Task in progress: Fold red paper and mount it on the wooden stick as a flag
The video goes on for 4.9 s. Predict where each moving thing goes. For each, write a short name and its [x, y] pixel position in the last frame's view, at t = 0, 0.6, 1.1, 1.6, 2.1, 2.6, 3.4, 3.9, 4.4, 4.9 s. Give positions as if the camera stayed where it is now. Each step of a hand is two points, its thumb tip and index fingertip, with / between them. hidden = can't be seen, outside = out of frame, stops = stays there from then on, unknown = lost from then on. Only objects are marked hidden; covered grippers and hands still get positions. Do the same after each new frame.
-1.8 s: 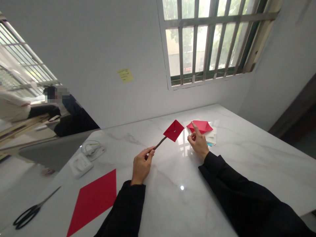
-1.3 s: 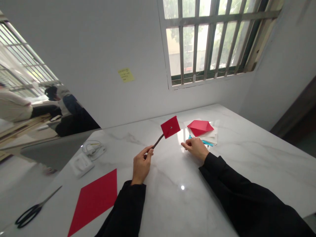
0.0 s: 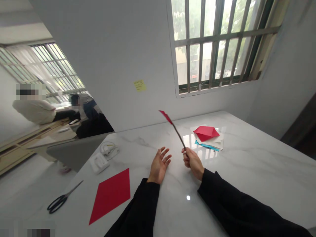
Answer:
red paper flag on a wooden stick: [175, 128] [188, 120] [195, 116] [180, 122] [160, 143] [174, 124] [232, 109] [199, 111] [174, 125] [194, 116]
left hand: [162, 149]/[165, 148] [155, 150]/[162, 151] [159, 151]/[165, 151] [161, 152]/[167, 152] [164, 153]/[167, 151] [166, 154]/[168, 152] [170, 156]/[170, 153] [171, 157]/[170, 153] [171, 157]/[171, 153] [174, 155]/[174, 152]
right hand: [185, 146]/[183, 152] [194, 140]/[192, 146] [195, 139]/[194, 146] [190, 143]/[191, 150] [183, 152]/[186, 159] [191, 143]/[191, 151] [223, 128]/[217, 135] [204, 134]/[201, 140] [189, 145]/[190, 153] [195, 140]/[192, 147]

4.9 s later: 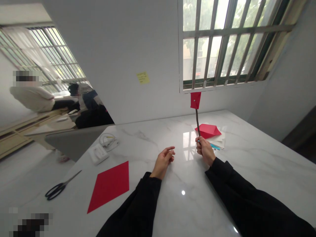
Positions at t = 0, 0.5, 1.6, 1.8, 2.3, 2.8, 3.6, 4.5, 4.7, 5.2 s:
red paper flag on a wooden stick: [197, 113] [169, 126] [162, 130] [161, 130] [167, 129] [164, 136] [174, 142] [177, 143] [174, 141] [157, 135]
left hand: [175, 151]/[175, 148] [174, 151]/[175, 149] [175, 154]/[175, 149] [175, 154]/[175, 149] [169, 147]/[172, 145] [166, 144]/[169, 145] [172, 151]/[170, 158] [175, 152]/[171, 159] [172, 150]/[171, 155] [162, 146]/[164, 142]
right hand: [197, 137]/[193, 144] [188, 144]/[186, 152] [187, 146]/[186, 153] [187, 146]/[186, 152] [184, 149]/[180, 158] [187, 146]/[185, 145] [195, 145]/[193, 151] [193, 139]/[202, 151] [193, 140]/[199, 152] [190, 146]/[193, 155]

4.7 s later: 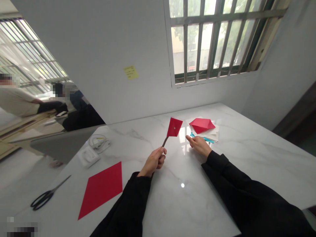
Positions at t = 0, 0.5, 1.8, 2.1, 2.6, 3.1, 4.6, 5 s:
red paper flag on a wooden stick: [166, 139] [149, 133] [139, 127] [146, 127] [134, 137] [139, 126] [163, 128] [169, 129]
left hand: [165, 148]/[164, 153] [154, 145]/[156, 141] [148, 141]/[151, 151] [158, 145]/[155, 158] [160, 148]/[155, 158] [154, 144]/[154, 154] [175, 154]/[177, 151] [176, 155]/[178, 152]
right hand: [186, 136]/[193, 148] [184, 142]/[187, 150] [184, 146]/[187, 150] [184, 146]/[186, 150] [184, 146]/[186, 150] [184, 147]/[186, 150] [173, 160]/[172, 162] [172, 160]/[175, 163]

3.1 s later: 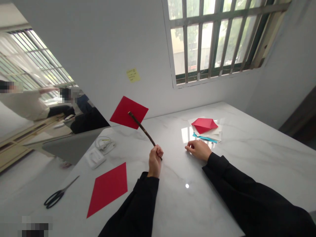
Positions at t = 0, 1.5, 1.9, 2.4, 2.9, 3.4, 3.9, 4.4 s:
red paper flag on a wooden stick: [141, 127] [165, 129] [171, 129] [165, 124] [170, 131] [171, 167] [190, 156] [165, 135]
left hand: [157, 145]/[157, 154] [178, 154]/[180, 151] [179, 155]/[181, 152] [177, 154]/[177, 149] [180, 157]/[178, 154] stops
right hand: [186, 146]/[189, 150] [175, 159]/[175, 162] stops

